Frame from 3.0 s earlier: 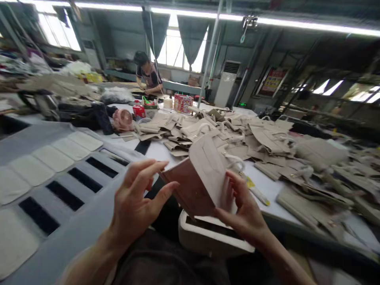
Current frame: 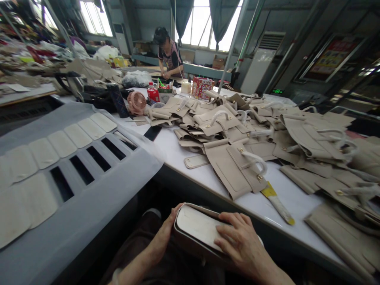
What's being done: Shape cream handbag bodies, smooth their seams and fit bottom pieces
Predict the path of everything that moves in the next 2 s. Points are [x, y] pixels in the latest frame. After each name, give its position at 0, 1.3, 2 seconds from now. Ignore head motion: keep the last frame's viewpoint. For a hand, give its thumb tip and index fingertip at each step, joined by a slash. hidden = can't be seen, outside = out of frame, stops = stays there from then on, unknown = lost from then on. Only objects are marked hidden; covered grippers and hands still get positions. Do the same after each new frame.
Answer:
cream handbag body: [205, 247] [215, 245] [214, 245]
cream handbag bottom panel: [208, 231] [217, 235] [218, 239]
left hand: [173, 208]/[187, 204] [173, 208]/[184, 204] [189, 220]/[191, 203]
right hand: [216, 241]/[218, 239] [193, 233]/[183, 221] [198, 242]/[191, 222]

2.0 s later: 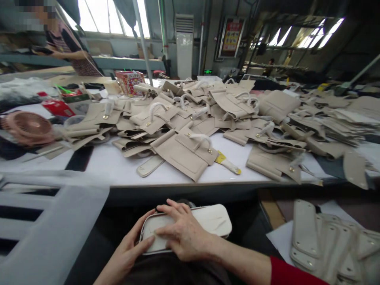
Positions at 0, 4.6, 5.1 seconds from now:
cream handbag bottom panel: [187, 228] [180, 227] [178, 231]
left hand: [152, 233]/[154, 212] [214, 228]/[216, 227] [215, 230]/[216, 226]

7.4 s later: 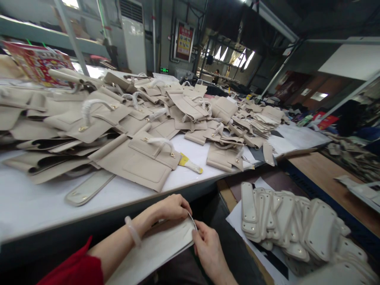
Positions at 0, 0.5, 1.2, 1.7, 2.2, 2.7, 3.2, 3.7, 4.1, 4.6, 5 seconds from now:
cream handbag body: [151, 253] [140, 257] [146, 264] [148, 261] [141, 259] [136, 260] [138, 260] [138, 262] [141, 257] [139, 265] [148, 261]
cream handbag bottom panel: [153, 250] [139, 255] [148, 261] [150, 257] [141, 257] [135, 257] [137, 258] [138, 259] [141, 255] [139, 259] [148, 252]
left hand: [185, 215]/[192, 214] [186, 248]/[192, 246] [186, 216]/[191, 217] [183, 216]/[190, 217] [184, 230]/[187, 231] [181, 238]/[187, 237] [184, 230]/[189, 230] [184, 224]/[189, 228] [134, 229]/[141, 221] unknown
right hand: [193, 228]/[187, 225] [191, 229]/[187, 225] [192, 229]/[187, 229] [190, 229]/[187, 229] [188, 223]/[186, 233] [189, 226]/[186, 231] [192, 229]/[187, 233] [187, 223]/[193, 220] [183, 224]/[180, 223] [183, 221]/[179, 214] [186, 219]/[184, 210]

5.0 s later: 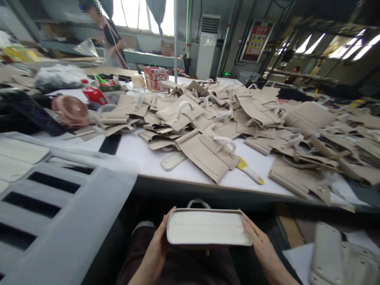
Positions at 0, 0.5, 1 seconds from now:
left hand: [167, 215]/[175, 209] [165, 217]/[180, 214] [166, 220]/[179, 214]
right hand: [245, 219]/[239, 212] [177, 231]/[170, 231] [172, 232]/[166, 231]

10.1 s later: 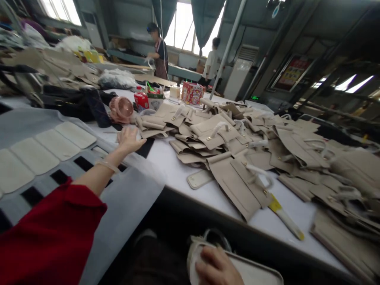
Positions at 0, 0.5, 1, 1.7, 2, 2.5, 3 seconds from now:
left hand: [148, 139]/[144, 131] [188, 252]/[196, 241] [190, 253]/[202, 251] unknown

